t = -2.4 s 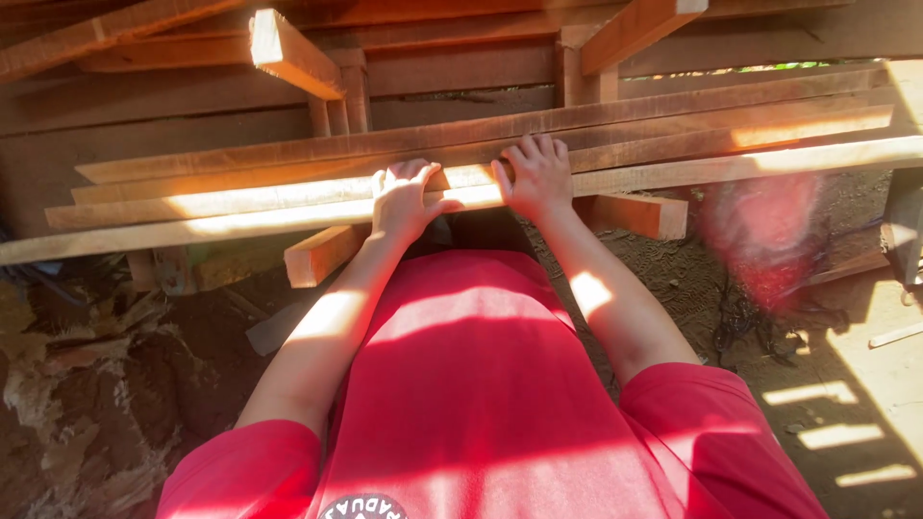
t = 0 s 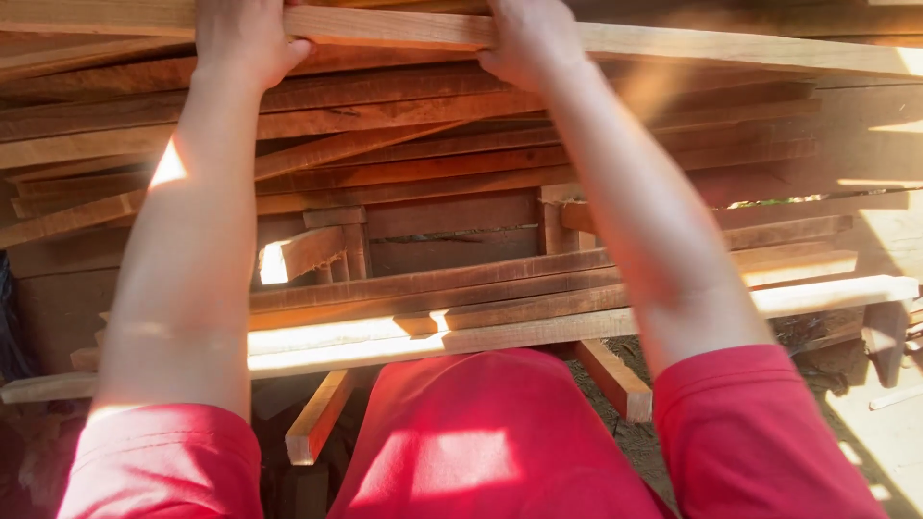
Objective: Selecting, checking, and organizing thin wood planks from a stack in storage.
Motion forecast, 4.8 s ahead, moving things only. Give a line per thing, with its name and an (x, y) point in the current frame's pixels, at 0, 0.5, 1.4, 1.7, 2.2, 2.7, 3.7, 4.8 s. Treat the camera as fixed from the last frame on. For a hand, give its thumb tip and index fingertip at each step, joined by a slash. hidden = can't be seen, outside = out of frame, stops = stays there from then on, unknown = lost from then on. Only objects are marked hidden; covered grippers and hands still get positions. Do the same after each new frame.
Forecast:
long pale wood plank: (411, 30) (434, 240) (448, 268) (440, 274) (433, 286) (435, 311) (441, 309) (445, 311)
left hand: (302, 39)/(282, 3) (348, 286)/(324, 249) (405, 283)/(399, 263) (413, 280)/(397, 267) (415, 295)/(398, 280) (426, 335)/(401, 307) (428, 329)/(406, 298) (433, 294)/(416, 284)
right hand: (487, 54)/outside (524, 273)/(552, 233) (498, 273)/(501, 257) (451, 281)/(476, 258) (449, 299)/(477, 280) (457, 322)/(466, 296) (461, 319)/(473, 302) (455, 322)/(454, 302)

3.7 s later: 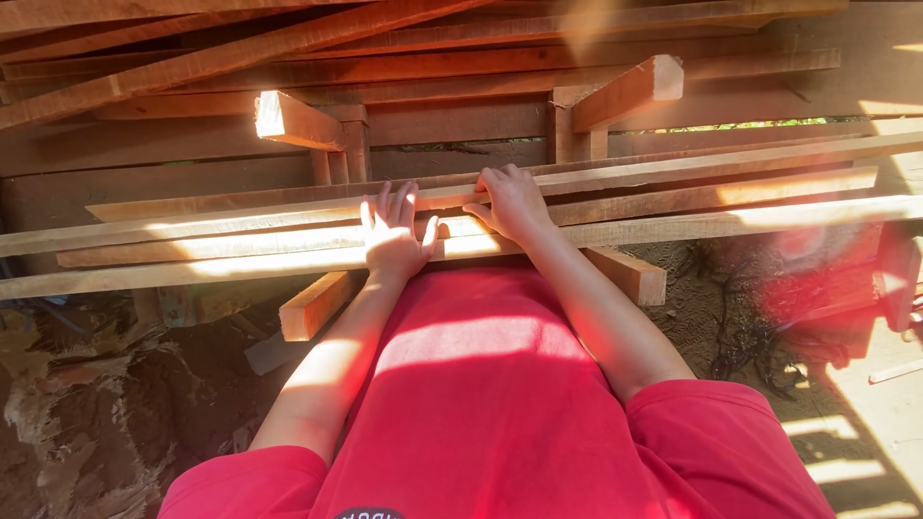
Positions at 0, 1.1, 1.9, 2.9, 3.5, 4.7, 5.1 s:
long pale wood plank: (450, 198) (453, 202) (449, 200) (454, 219) (454, 223) (465, 229) (472, 232)
left hand: (436, 221)/(415, 185) (442, 184)/(425, 180) (436, 185)/(423, 182) (450, 178)/(424, 192) (446, 185)/(424, 184) (448, 266)/(442, 217) (468, 232)/(444, 229)
right hand: (470, 210)/(483, 190) (465, 212)/(464, 190) (465, 212)/(469, 188) (472, 235)/(474, 212) (456, 240)/(469, 215) (460, 188)/(472, 173) (460, 177)/(477, 172)

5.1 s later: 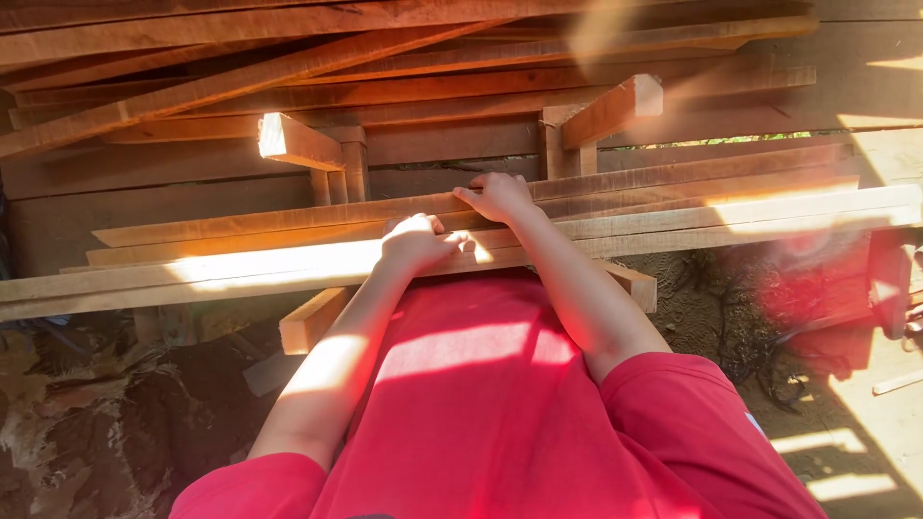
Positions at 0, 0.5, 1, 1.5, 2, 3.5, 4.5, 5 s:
reddish plank with pointed end: hidden hidden outside outside outside (459, 176) (449, 190) (449, 202)
left hand: (465, 241)/(442, 238) outside outside outside outside (428, 191)/(430, 164) (435, 227)/(423, 203) (439, 223)/(423, 196)
right hand: (457, 188)/(473, 183) outside outside outside outside (494, 189)/(490, 160) (456, 201)/(479, 181) (464, 219)/(467, 195)

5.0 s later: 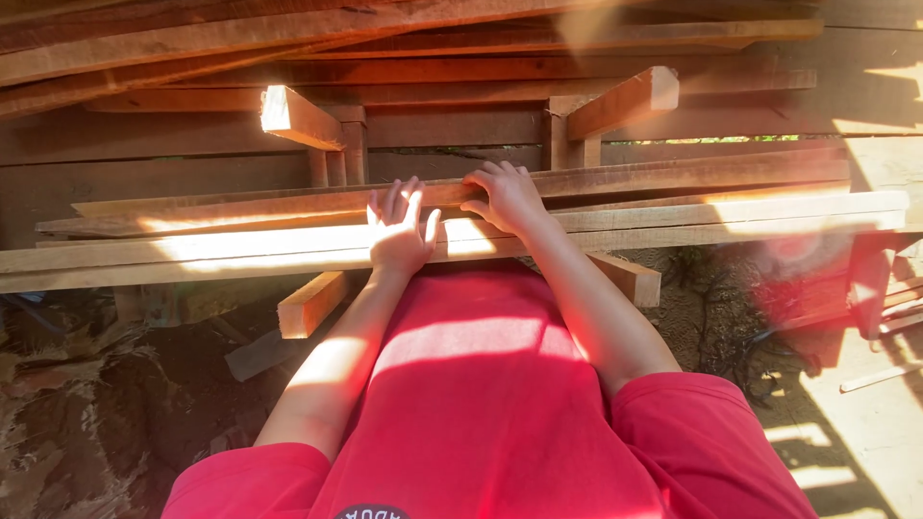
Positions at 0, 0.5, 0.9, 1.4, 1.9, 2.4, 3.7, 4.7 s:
reddish plank with pointed end: (450, 193) (448, 196) (448, 206) (446, 210) (450, 212) stops
left hand: (439, 214)/(424, 186) (440, 215)/(424, 184) (440, 211)/(427, 184) (440, 210)/(428, 192) (433, 203)/(428, 199) (429, 204)/(427, 201) (431, 154)/(422, 159) (376, 2)/outside
right hand: (465, 210)/(469, 186) (466, 211)/(471, 183) (462, 209)/(468, 192) (461, 208)/(465, 194) (459, 212)/(465, 198) (445, 185)/(469, 184) (468, 105)/(486, 98) outside

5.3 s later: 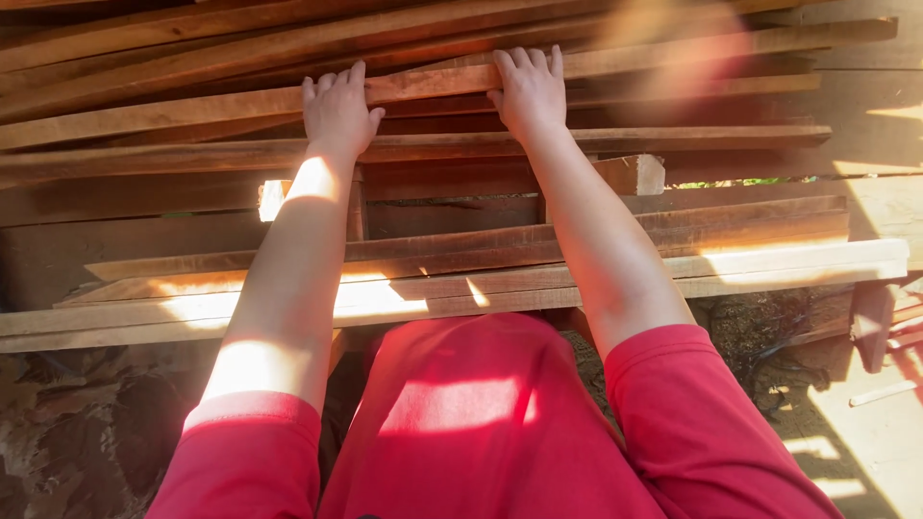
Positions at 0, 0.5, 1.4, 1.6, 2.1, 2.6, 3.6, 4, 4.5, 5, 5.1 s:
light brown square-ended plank: (436, 82) (440, 96) (461, 263) (458, 249) (445, 256) (436, 264) (437, 277) stops
left hand: (376, 109)/(357, 66) (362, 114)/(362, 84) (410, 293)/(406, 260) (417, 275)/(418, 245) (417, 259)/(408, 242) (419, 275)/(406, 252) (424, 304)/(407, 275) stops
right hand: (496, 92)/(504, 49) (513, 96)/(510, 67) (527, 285)/(533, 250) (513, 264)/(514, 239) (460, 265)/(479, 239) (454, 267)/(472, 251) (441, 290)/(457, 265) (448, 283)/(461, 266) (445, 279)/(455, 270) (439, 281)/(448, 258) (438, 283)/(446, 259)

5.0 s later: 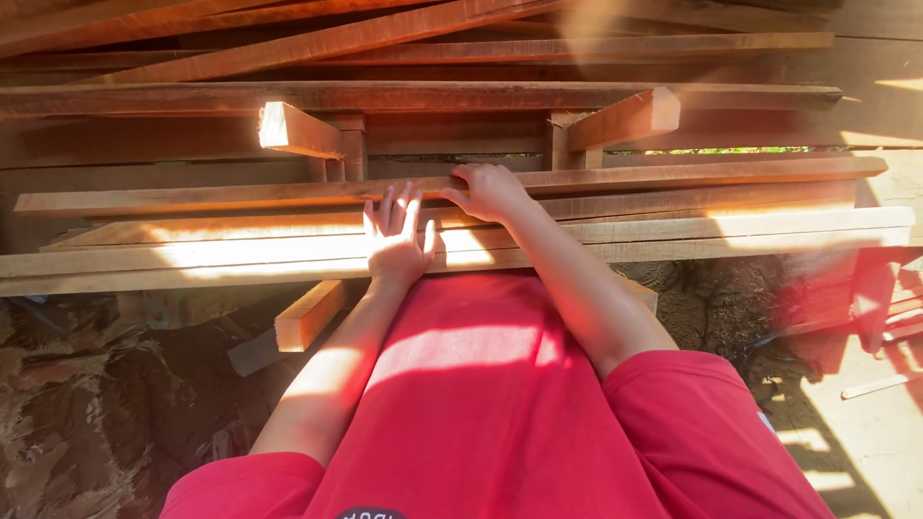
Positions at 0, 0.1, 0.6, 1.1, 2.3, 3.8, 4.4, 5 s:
light brown square-ended plank: (443, 189) (445, 190) (440, 197) (448, 213) (452, 216) (463, 209) stops
dark brown wood plank: (428, 95) (428, 95) (428, 95) (428, 95) (428, 95) (422, 94) (443, 37) (469, 144)
left hand: (432, 224)/(420, 193) (431, 223)/(419, 192) (433, 225)/(416, 190) (436, 227)/(424, 201) (451, 272)/(437, 202) (464, 278)/(440, 204) (402, 57)/(399, 13) (442, 169)/(428, 149)
right hand: (448, 196)/(457, 177) (447, 198)/(455, 177) (450, 206)/(451, 183) (457, 219)/(459, 206) (447, 192)/(464, 180) (464, 116)/(475, 81) (470, 54)/(478, 14) (504, 165)/(506, 135)

